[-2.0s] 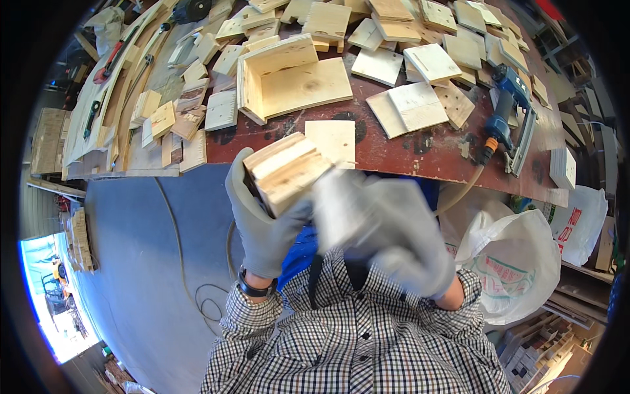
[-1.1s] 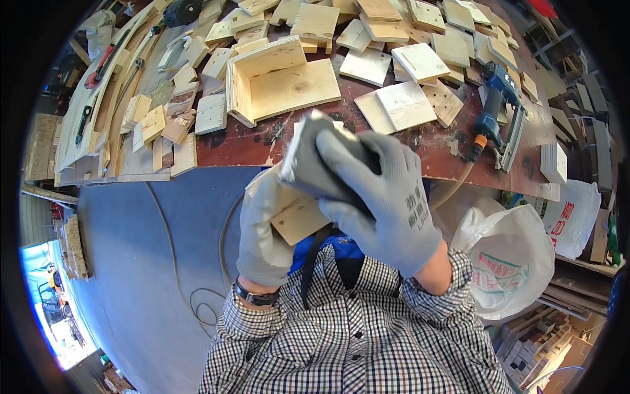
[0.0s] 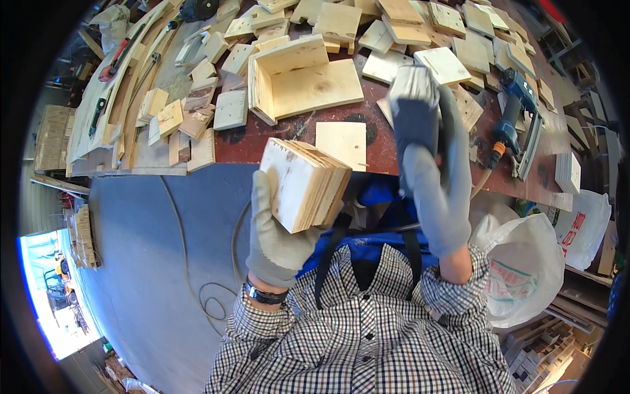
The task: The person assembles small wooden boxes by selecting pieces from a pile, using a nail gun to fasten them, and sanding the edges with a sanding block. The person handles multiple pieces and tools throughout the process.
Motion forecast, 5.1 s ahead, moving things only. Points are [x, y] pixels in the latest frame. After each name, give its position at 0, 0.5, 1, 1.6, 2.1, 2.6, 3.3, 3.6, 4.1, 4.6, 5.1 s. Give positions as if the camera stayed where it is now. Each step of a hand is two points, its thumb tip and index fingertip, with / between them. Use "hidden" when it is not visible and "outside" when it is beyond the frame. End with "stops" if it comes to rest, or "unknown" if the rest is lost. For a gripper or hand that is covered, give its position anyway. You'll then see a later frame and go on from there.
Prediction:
layered wooden block box: [304, 184] [291, 173] [298, 186] [283, 188] [311, 188] [310, 212] [295, 187] [297, 172] [325, 201] [281, 180] [277, 180]
dark gray sanding block: [414, 120] [337, 143] [348, 137] [358, 130] [359, 160] [349, 160] [365, 168] [310, 235] [320, 129] [333, 168] [330, 187]
left hand: [250, 178]/[296, 162] [256, 170]/[296, 155] [249, 183]/[298, 160] [279, 194]/[308, 164] [283, 201]/[276, 159] [239, 213]/[293, 177] [263, 182]/[304, 162] [298, 190]/[310, 167] [295, 184]/[324, 165] [255, 199]/[274, 170] [248, 199]/[269, 171]
right hand: [401, 155]/[429, 96] [337, 187]/[339, 133] [351, 179]/[362, 113] [361, 178]/[381, 107] [373, 186]/[363, 132] [365, 159]/[350, 126] [376, 225]/[381, 143] [329, 268]/[303, 232] [322, 171]/[319, 114] [323, 202]/[339, 148] [327, 219]/[341, 165]

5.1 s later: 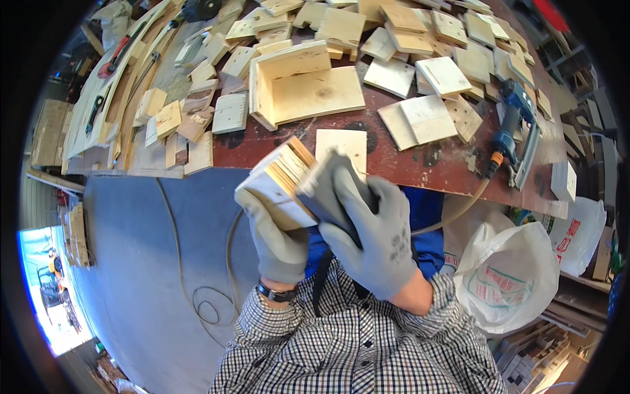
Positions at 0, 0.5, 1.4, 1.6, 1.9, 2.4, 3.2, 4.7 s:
layered wooden block box: [280, 184] [314, 203] [271, 178] [274, 199] [292, 170] [307, 177] [307, 146] [319, 185]
dark gray sanding block: [335, 194] [340, 132] [303, 217] [337, 178] [388, 170] [362, 145] [320, 194] [395, 114]
left hand: [250, 203]/[271, 175] [313, 210]/[336, 190] [328, 218]/[310, 174] [278, 203]/[295, 168] [260, 179]/[303, 157] [288, 183]/[312, 161] [271, 175]/[307, 155] [277, 187]/[319, 171]
right hand: [331, 226]/[348, 172] [349, 173]/[356, 114] [313, 265]/[315, 199] [349, 201]/[360, 155] [394, 195]/[406, 138] [362, 177]/[386, 123] [342, 235]/[350, 160] [392, 128]/[402, 98]

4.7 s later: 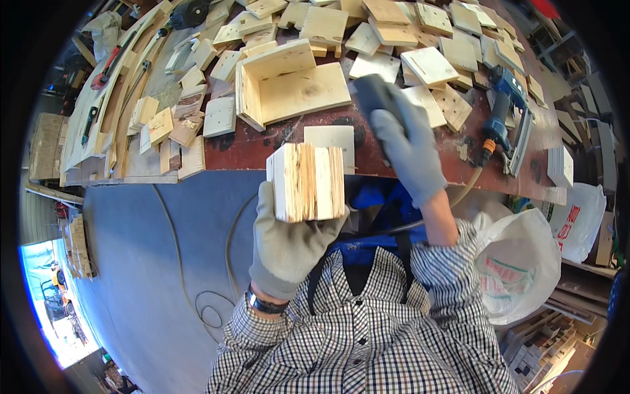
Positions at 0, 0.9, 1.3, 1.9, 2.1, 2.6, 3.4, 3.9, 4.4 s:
layered wooden block box: [306, 182] [306, 166] [300, 161] [294, 168] [314, 174] [344, 216] [323, 235] [294, 227] [300, 216]
dark gray sanding block: [378, 106] [363, 141] [404, 162] [430, 168] [397, 176] [359, 164] [367, 190] [378, 195] [313, 201]
left hand: [265, 186]/[306, 168] [273, 173]/[311, 159] [267, 168]/[307, 155] [253, 176]/[285, 152] [333, 202]/[251, 143] [353, 247]/[330, 180] [345, 268]/[273, 204] [332, 257]/[243, 178] [324, 215]/[281, 173]
right hand: [375, 120]/[384, 90] [359, 191]/[379, 127] [396, 196]/[414, 151] [430, 191]/[442, 141] [421, 177]/[396, 153] [347, 235]/[362, 196] [351, 239]/[390, 185] [392, 214]/[374, 182] [320, 236]/[336, 168]

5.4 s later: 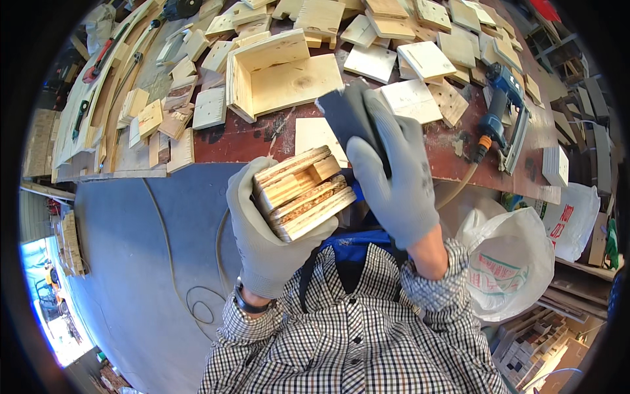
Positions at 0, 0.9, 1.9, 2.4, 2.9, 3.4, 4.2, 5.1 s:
layered wooden block box: [303, 193] [274, 155] [293, 210] [292, 165] [266, 161] [296, 136] [311, 187] [394, 271]
dark gray sanding block: [352, 123] [316, 181] [344, 161] [343, 134] [316, 169] [373, 173] [457, 118] [452, 139]
left hand: [337, 217]/[264, 160] [336, 209]/[271, 143] [262, 199]/[295, 169] [261, 172]/[302, 150] [250, 169]/[293, 151] [255, 137]/[307, 126] [293, 215]/[288, 160] [400, 249]/[410, 244]
right hand: [351, 151]/[372, 98] [327, 221]/[346, 155] [353, 223]/[359, 139] [344, 175]/[367, 112] [333, 206]/[330, 132] [394, 209]/[405, 135] [436, 135]/[473, 113] [430, 146]/[463, 130]

